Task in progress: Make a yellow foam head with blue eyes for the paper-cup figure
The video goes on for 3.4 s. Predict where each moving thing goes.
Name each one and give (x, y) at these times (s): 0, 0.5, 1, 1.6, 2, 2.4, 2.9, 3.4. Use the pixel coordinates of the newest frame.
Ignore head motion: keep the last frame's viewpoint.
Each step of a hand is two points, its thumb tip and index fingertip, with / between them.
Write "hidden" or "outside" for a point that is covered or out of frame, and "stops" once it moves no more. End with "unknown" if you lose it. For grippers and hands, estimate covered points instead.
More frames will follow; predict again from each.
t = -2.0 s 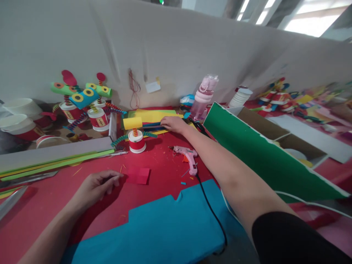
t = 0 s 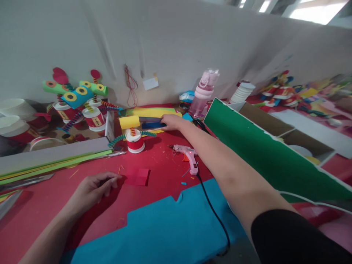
stack of colored foam sheets: (150, 116) (150, 116) (150, 117) (146, 112) (144, 111) (145, 113) (150, 116) hidden
right hand: (163, 128)/(161, 126) (164, 122)/(164, 124) (166, 128)/(163, 127) (164, 116)/(161, 116) (165, 114)/(159, 113) (161, 114)/(160, 115) (164, 126)/(159, 123) unknown

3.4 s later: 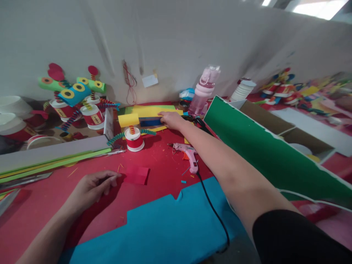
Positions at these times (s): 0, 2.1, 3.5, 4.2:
left hand: (118, 178)/(120, 179) (117, 177)/(118, 181) (115, 177)/(120, 178) (111, 179)/(117, 182)

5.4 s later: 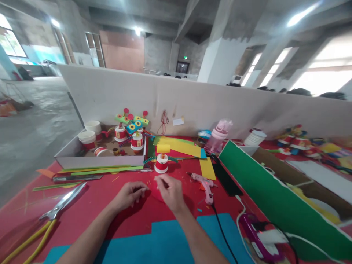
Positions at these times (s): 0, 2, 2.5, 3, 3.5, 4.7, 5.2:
blue foam piece: (203, 153) hidden (205, 141) (143, 183) (154, 181) (151, 177) (158, 171)
left hand: (146, 191)/(147, 194) (147, 190)/(149, 192) (147, 192)/(149, 191) (145, 174)/(143, 171) (146, 176)/(143, 180) (143, 176)/(141, 176) (144, 180)/(144, 169)

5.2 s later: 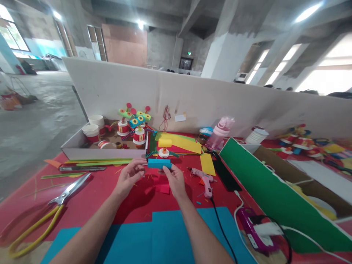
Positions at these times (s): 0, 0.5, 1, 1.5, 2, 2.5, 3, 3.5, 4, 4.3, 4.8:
blue foam piece: (159, 164) (154, 167) (153, 168) (153, 168) (154, 168) (155, 176) (155, 175) (154, 174) (158, 167) stops
left hand: (146, 171)/(146, 162) (148, 171)/(144, 174) (149, 170)/(142, 175) (148, 170)/(142, 174) (149, 170)/(142, 174) (150, 175)/(144, 175) (150, 171)/(149, 168) (149, 172)/(147, 175) (154, 175)/(151, 178) stops
right hand: (163, 167)/(160, 165) (160, 168)/(162, 170) (162, 168)/(165, 171) (162, 168)/(165, 172) (162, 168)/(166, 171) (156, 174)/(155, 172) (154, 174)/(154, 177) (158, 171)/(158, 173) (153, 173)/(153, 174) (159, 170)/(160, 173) (170, 163)/(166, 166)

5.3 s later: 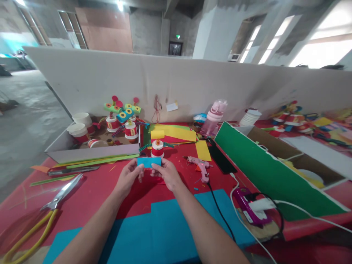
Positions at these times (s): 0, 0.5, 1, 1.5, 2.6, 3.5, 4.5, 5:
blue foam piece: (149, 162) (147, 167) (152, 160) (153, 157) (148, 160) (156, 162) (158, 161) (152, 165)
small blue foam square: hidden hidden hidden hidden hidden (142, 162) (144, 175) (144, 162)
scissors with red and yellow handles: (54, 204) (54, 204) hidden hidden (138, 183) (139, 183) (102, 187) (102, 187)

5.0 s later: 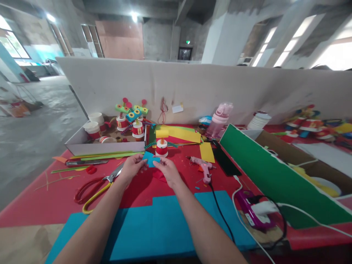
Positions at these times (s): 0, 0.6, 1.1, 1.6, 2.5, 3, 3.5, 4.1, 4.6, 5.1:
blue foam piece: (156, 161) (155, 159) (181, 143) (205, 147) hidden hidden hidden hidden hidden hidden
small blue foam square: (148, 158) (150, 160) (153, 163) (151, 162) (149, 162) (150, 163) (152, 164) (153, 163) (151, 169) (153, 164)
folded red foam piece: (159, 176) (159, 176) (159, 176) (159, 176) (192, 148) (200, 147) stops
left hand: (148, 160)/(148, 162) (151, 162)/(150, 161) (150, 161)/(147, 164) (149, 161)/(147, 163) (148, 161)/(146, 163) (150, 162)/(147, 165) (152, 164)/(149, 168) (150, 163)/(148, 168) (152, 164)/(148, 169) (114, 139)/(113, 139)
right hand: (154, 161)/(153, 159) (153, 162)/(152, 163) (185, 143)/(184, 141) (206, 143)/(206, 142) (194, 146)/(194, 148) (151, 159)/(151, 160) (155, 162)/(155, 164) (154, 162)/(154, 163) (153, 164)/(154, 166) (155, 161)/(156, 163)

